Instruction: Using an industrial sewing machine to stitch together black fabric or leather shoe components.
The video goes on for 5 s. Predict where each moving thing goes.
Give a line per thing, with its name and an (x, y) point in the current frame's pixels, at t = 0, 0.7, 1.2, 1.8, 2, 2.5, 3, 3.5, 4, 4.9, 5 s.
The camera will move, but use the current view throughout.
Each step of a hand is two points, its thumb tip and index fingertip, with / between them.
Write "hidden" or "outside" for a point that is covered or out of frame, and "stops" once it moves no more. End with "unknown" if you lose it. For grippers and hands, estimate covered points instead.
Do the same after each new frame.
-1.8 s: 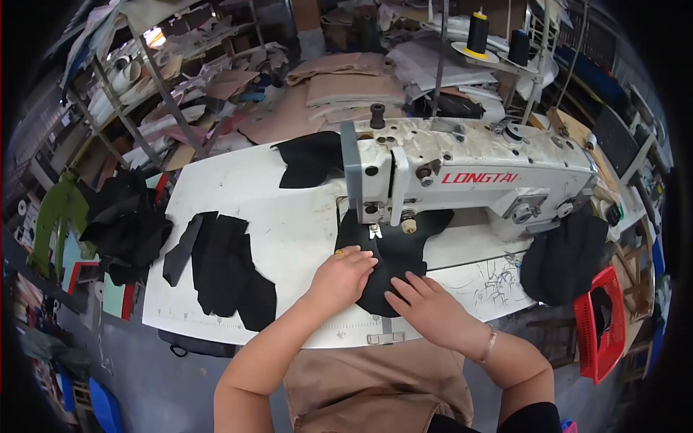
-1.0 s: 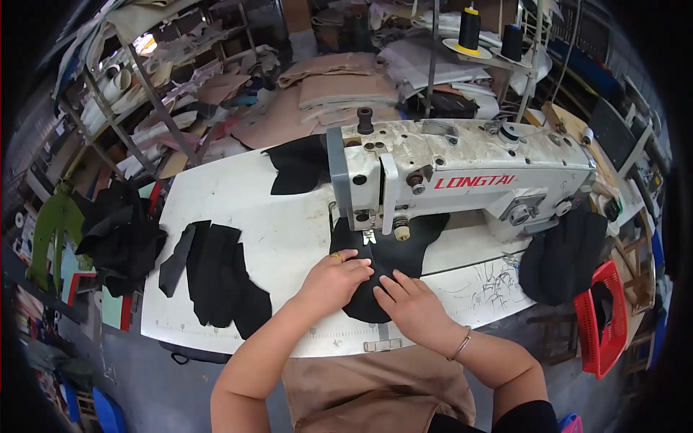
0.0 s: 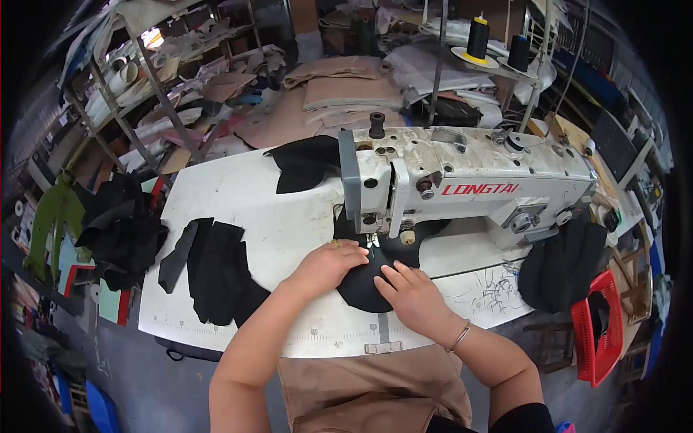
black stitched shoe upper: (381, 253) (368, 261) (363, 259) (365, 259) (365, 259) (365, 258) (350, 235) (318, 209) (321, 208) (322, 216) (319, 216)
left hand: (350, 265)/(364, 259) (352, 260)/(365, 254) (351, 251)/(363, 244) (354, 249)/(364, 243) (354, 248)/(364, 242) (355, 248)/(364, 241) (331, 201)/(308, 182) (309, 256)/(290, 235) (352, 248)/(358, 235) stops
right hand: (396, 296)/(381, 278) (396, 284)/(381, 269) (398, 275)/(380, 259) (399, 273)/(382, 257) (398, 273)/(380, 257) (398, 273)/(381, 255) (397, 267)/(380, 254) (410, 218)/(407, 197) (406, 269)/(395, 263) (401, 265)/(407, 257) (394, 364)/(403, 357)

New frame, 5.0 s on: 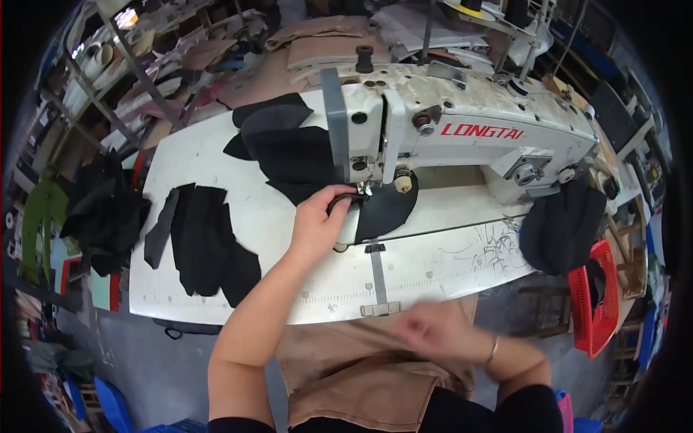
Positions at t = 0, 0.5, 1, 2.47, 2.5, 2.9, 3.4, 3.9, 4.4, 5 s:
left hand: (347, 199)/(351, 191) (347, 192)/(352, 184) (354, 196)/(358, 188) (350, 240)/(363, 226) (349, 240)/(364, 225) (345, 230)/(356, 222) (350, 232)/(361, 222) (355, 235)/(365, 221) (359, 238)/(365, 230) (360, 240)/(368, 234)
right hand: (396, 327)/(405, 319) (382, 330)/(382, 326) (390, 346)/(388, 331) (399, 227)/(389, 219) (396, 230)/(384, 221) (394, 235)/(389, 230) (394, 232)/(387, 227) (397, 229)/(386, 223) (397, 234)/(385, 230) (396, 236)/(385, 229)

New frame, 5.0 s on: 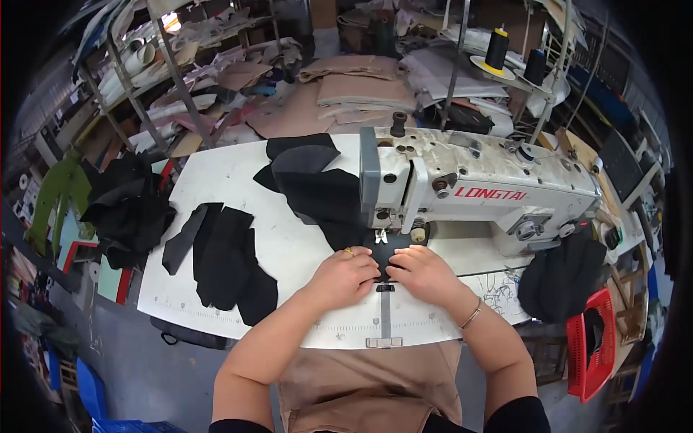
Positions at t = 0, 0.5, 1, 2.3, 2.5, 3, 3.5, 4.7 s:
black stitched shoe upper: (336, 205) (336, 199) (335, 194) (330, 188) (333, 186) (323, 183) (323, 193) (323, 193)
large rounded black shoe piece: (559, 281) (559, 281) (559, 281) (559, 281) (559, 281) (559, 281) (547, 277) (518, 340)
left hand: (368, 279)/(376, 274) (365, 270)/(375, 264) (361, 262)/(372, 257) (356, 252)/(369, 244) (358, 251)/(373, 242) (350, 248)/(363, 239) (391, 380)/(409, 374) (519, 314)/(526, 310)
right hand: (401, 278)/(392, 271) (402, 269)/(396, 261) (401, 262)/(399, 257) (435, 253)/(438, 235) (522, 258)/(531, 251) (522, 255)/(530, 246) (522, 310)/(548, 276) (455, 398)/(454, 386)

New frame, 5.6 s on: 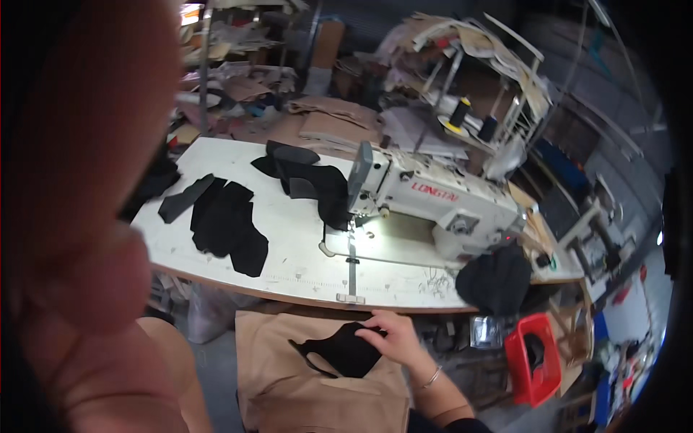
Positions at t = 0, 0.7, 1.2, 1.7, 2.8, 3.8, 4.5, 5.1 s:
large rounded black shoe piece: (349, 350) (347, 356) (345, 360) (335, 350) (333, 341) (332, 344) (338, 365) (338, 345)
narrow black and gray shoe piece: (184, 199) (184, 199) (184, 199) (184, 199) (202, 181) (326, 271) (304, 297) (310, 300)
right hand: (359, 332)/(366, 325) (350, 339)/(348, 326) (343, 343)/(346, 336) (354, 335)/(356, 328) (327, 324)/(323, 306) (316, 295)/(305, 300) (306, 325)/(296, 316) (324, 303)/(314, 285)

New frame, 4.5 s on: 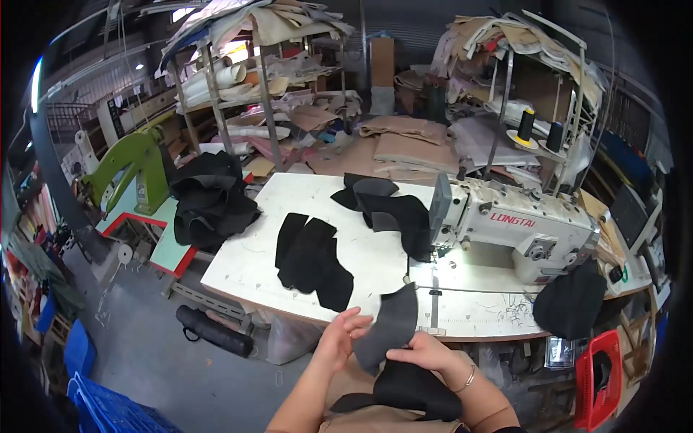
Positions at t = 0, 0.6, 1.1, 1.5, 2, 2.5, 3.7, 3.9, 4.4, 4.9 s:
large rounded black shoe piece: (415, 391) (418, 373) (425, 392) (481, 345) (470, 323) (468, 330) (451, 315) stops
narrow black and gray shoe piece: (390, 326) (398, 329) (369, 378) (388, 338) (408, 322) (404, 324) (411, 302) stops
left hand: (351, 322)/(360, 310) (382, 337)/(383, 323) (390, 362)/(410, 326) (390, 320)/(394, 312) (421, 288)/(424, 281) (438, 303)/(433, 301) (424, 271)/(422, 268) stops
right hand: (389, 353)/(381, 343) (409, 332)/(400, 316) (406, 370)/(398, 366) (456, 312)/(458, 299) (451, 285)/(446, 278) (446, 297)/(443, 289) (438, 277)/(450, 281) stops

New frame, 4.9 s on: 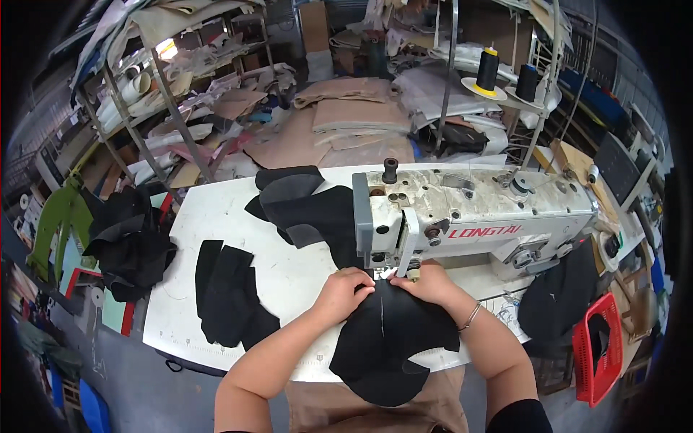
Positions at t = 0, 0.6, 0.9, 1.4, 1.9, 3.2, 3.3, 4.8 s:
large rounded black shoe piece: (412, 334) (413, 331) (413, 330) (408, 324) (402, 328) (402, 328) (402, 328) (389, 331)
narrow black and gray shoe piece: (361, 334) (360, 334) (361, 331) (360, 327) (362, 323) (358, 313) (358, 313) (356, 306)
left hand: (371, 290)/(370, 285) (372, 288)/(371, 282) (370, 287)/(369, 280) (365, 284)/(363, 278) (368, 281)/(366, 275) (363, 387)/(354, 371) (355, 381)/(340, 362) (361, 357)/(374, 333)
right hand: (389, 280)/(410, 281) (390, 279)/(405, 277) (391, 279)/(399, 275) (430, 281)/(434, 271) (522, 279)/(532, 269) (414, 360)/(423, 335) (418, 363)/(426, 339) (405, 383)/(391, 370)

